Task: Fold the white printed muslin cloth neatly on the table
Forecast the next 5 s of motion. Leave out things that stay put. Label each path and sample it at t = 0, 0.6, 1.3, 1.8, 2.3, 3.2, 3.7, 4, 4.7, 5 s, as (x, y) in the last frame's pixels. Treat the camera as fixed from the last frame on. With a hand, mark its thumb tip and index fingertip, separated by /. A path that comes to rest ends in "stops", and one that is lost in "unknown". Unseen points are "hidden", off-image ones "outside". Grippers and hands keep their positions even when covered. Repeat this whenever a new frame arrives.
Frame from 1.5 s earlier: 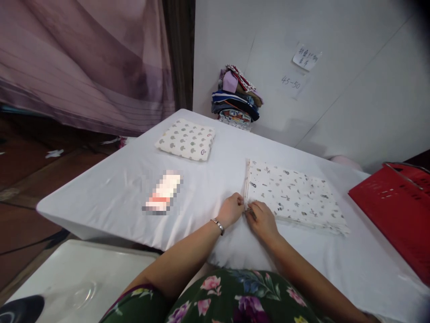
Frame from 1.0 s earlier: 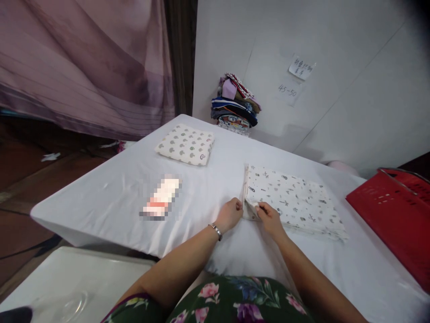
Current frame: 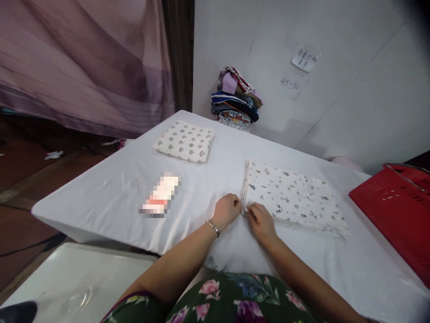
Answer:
white muslin cloth with small mixed prints: (293, 196) (294, 198) (297, 192) (274, 196) (274, 197) (272, 195) (293, 189) (293, 195) (303, 203) (303, 204)
left hand: (238, 203)/(239, 206) (242, 208)/(242, 211) (248, 209)/(246, 214) (247, 211)/(246, 214) (247, 211)/(245, 214) (246, 211)/(245, 214) (246, 209)/(245, 213) (241, 204)/(243, 206) (242, 212)/(243, 211) (243, 212)/(242, 211)
right hand: (248, 212)/(246, 210) (252, 211)/(249, 212) (257, 170)/(254, 168) unknown

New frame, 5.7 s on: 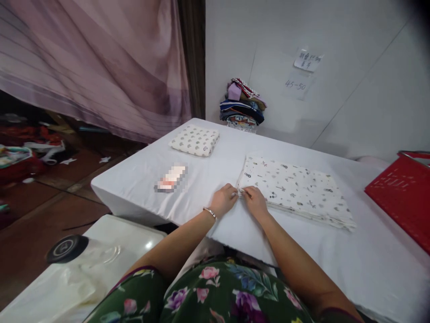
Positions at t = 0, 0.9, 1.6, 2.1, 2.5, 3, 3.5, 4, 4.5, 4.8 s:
white muslin cloth with small mixed prints: (294, 189) (295, 190) (294, 189) (290, 186) (287, 184) stops
right hand: (244, 191)/(240, 192) (246, 189)/(243, 191) (244, 190)/(242, 192) (238, 193)/(237, 195) (239, 196)/(237, 192) (327, 219)/(322, 212) (352, 218)/(350, 224) (347, 227)/(347, 218) (357, 229)/(354, 222) (351, 219)/(353, 226)

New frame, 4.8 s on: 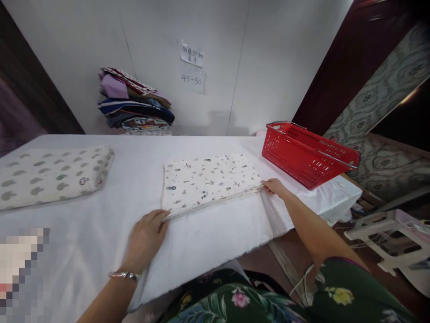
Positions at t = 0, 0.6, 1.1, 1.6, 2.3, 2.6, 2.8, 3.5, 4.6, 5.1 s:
white muslin cloth with small mixed prints: (212, 181) (212, 181) (213, 181) (214, 181) (216, 180) (217, 179) (216, 180) (215, 180) (218, 179) (220, 178)
left hand: (166, 221)/(169, 213) (166, 221)/(169, 213) (166, 221)/(170, 214) (172, 220)/(173, 211) (199, 202)/(199, 205) (199, 201)/(198, 205) (198, 201)/(198, 204) (199, 202)/(199, 204) (205, 183)/(202, 176) (201, 180)/(198, 175)
right hand: (262, 182)/(265, 187) (259, 181)/(263, 185) (262, 186)/(263, 185) (260, 184)/(259, 179) (241, 191)/(238, 190) (242, 192)/(239, 194) (239, 196)/(234, 195) (230, 199)/(226, 198) (228, 197)/(225, 199) (225, 201)/(222, 201)

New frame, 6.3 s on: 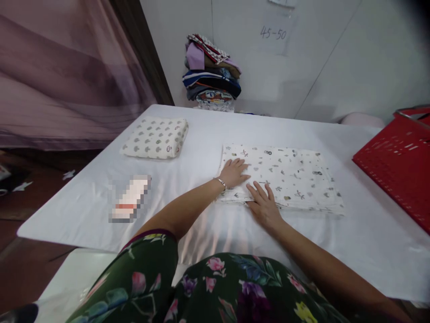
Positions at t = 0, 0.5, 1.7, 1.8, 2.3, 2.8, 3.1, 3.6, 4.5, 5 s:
white muslin cloth with small mixed prints: (278, 177) (277, 179) (271, 176) (271, 175) (267, 176) (267, 176) (269, 176) (268, 176) (267, 182) (275, 177)
right hand: (249, 203)/(249, 205) (236, 202)/(237, 205) (245, 200)/(246, 200) (256, 201)/(257, 202) (311, 208)/(310, 207) (324, 208)/(317, 207) (327, 213)/(320, 208) (309, 199)/(311, 189) (315, 155)/(320, 154) unknown

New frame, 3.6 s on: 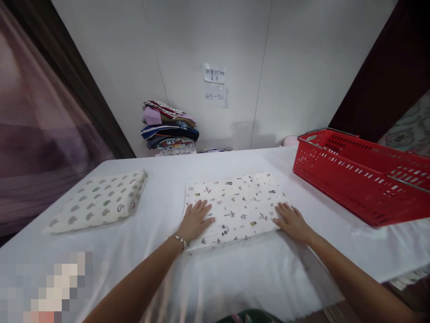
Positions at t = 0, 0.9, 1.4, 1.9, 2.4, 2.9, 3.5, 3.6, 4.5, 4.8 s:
white muslin cloth with small mixed prints: (234, 207) (240, 212) (242, 207) (241, 202) (234, 200) (224, 206) (224, 206) (224, 205) (224, 202) (224, 205)
right hand: (274, 219)/(274, 207) (268, 176)/(272, 174) unknown

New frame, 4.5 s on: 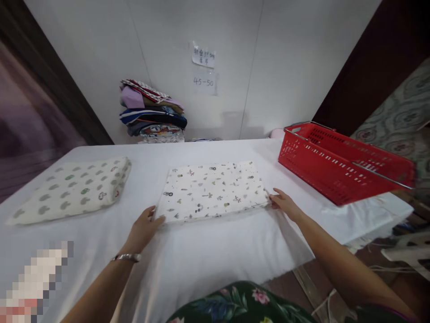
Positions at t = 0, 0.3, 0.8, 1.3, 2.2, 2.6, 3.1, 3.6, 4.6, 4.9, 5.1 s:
white muslin cloth with small mixed prints: (214, 189) (214, 192) (212, 192) (211, 191) (211, 192) (214, 191) (219, 197) (215, 203) stops
right hand: (271, 195)/(272, 189) (276, 202)/(273, 202) (267, 197)/(270, 202) (266, 198)/(270, 203) (268, 202)/(272, 206) (267, 201)/(272, 206) (272, 206)/(275, 203) unknown

